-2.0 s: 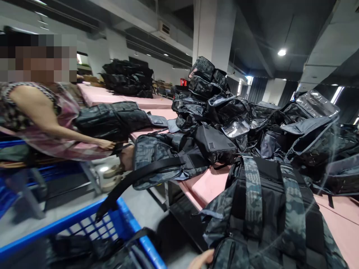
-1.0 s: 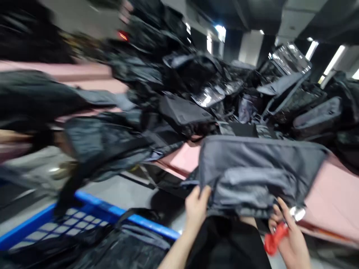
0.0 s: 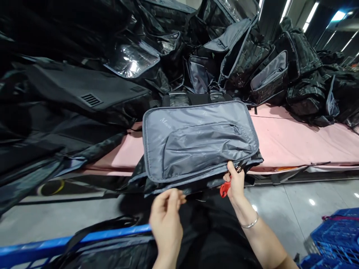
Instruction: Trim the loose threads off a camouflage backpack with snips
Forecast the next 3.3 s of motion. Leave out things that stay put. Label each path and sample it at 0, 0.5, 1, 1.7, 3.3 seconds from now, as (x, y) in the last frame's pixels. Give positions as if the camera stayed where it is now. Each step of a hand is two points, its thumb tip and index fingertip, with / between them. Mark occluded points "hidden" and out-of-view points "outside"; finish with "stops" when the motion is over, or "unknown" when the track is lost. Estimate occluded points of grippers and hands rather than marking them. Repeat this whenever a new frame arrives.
red-handled thread snips: (229, 183) (234, 189) (220, 191) (219, 193) (238, 196)
left hand: (177, 189)/(175, 188) (203, 175)/(204, 184) (199, 177)/(203, 187) (199, 178)/(203, 185) (197, 178)/(200, 185)
right hand: (230, 161)/(234, 171) (230, 171)/(232, 177) (218, 193)/(218, 189) (214, 190)/(212, 190) (242, 183)/(236, 179)

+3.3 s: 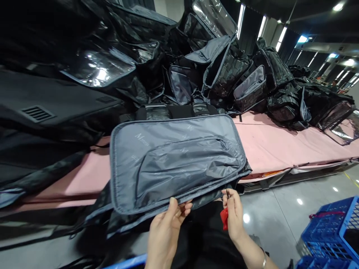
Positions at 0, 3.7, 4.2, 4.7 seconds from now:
camouflage backpack: (175, 161) (196, 164) (167, 164) (165, 166)
red-handled thread snips: (225, 212) (220, 202) (222, 216) (228, 207)
left hand: (179, 199)/(183, 207) (192, 198)/(204, 207) (192, 193)/(196, 202) (191, 194)/(195, 205)
right hand: (229, 197)/(223, 193) (216, 191)/(217, 190) (222, 199)/(218, 198) (222, 206)/(223, 201)

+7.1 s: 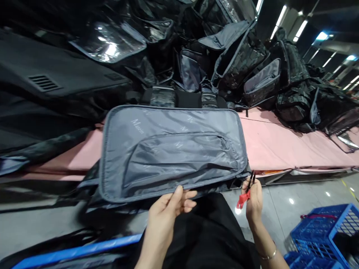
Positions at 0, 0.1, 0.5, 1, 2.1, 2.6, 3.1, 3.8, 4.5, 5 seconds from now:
camouflage backpack: (174, 148) (173, 147) (174, 146) (175, 148) (195, 153) (192, 166) (189, 180) (195, 177) (197, 166) (191, 163)
red-handled thread snips: (246, 193) (248, 195) (244, 191) (240, 201) (246, 188) (248, 188) (251, 188) (256, 180) (259, 175) (187, 216)
left hand: (187, 186)/(189, 194) (189, 185)/(189, 190) (193, 183)/(190, 189) (195, 184)/(191, 190) (181, 194)/(189, 199) (162, 206)/(168, 205) (102, 224)/(116, 215) (126, 208)/(130, 209) (112, 214)/(118, 199) (118, 221)/(128, 219)
right hand: (255, 184)/(248, 182) (254, 182)/(248, 181) (243, 176)/(244, 184) (240, 188)/(240, 190) (243, 179)/(245, 173) unknown

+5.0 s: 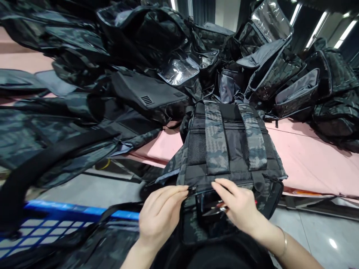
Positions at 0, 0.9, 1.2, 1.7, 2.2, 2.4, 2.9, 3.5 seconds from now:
camouflage backpack: (230, 163) (225, 158) (227, 159) (225, 155) stops
red-handled thread snips: (224, 207) (279, 182) (292, 189) (282, 210) (286, 217) (271, 224) (243, 201) (243, 200)
left hand: (181, 196)/(188, 196) (233, 218)/(242, 212) (230, 187)/(236, 178) (214, 191)/(222, 187) (232, 187)/(227, 194) (225, 187)/(222, 192) (223, 185)/(222, 188) (212, 199)/(214, 203)
right hand: (226, 196)/(215, 185) (277, 179)/(275, 175) (286, 175)/(283, 179) (279, 194)/(280, 202) (291, 210)/(285, 203) (270, 219)/(265, 209) (243, 206)/(241, 198) (242, 202)/(239, 196)

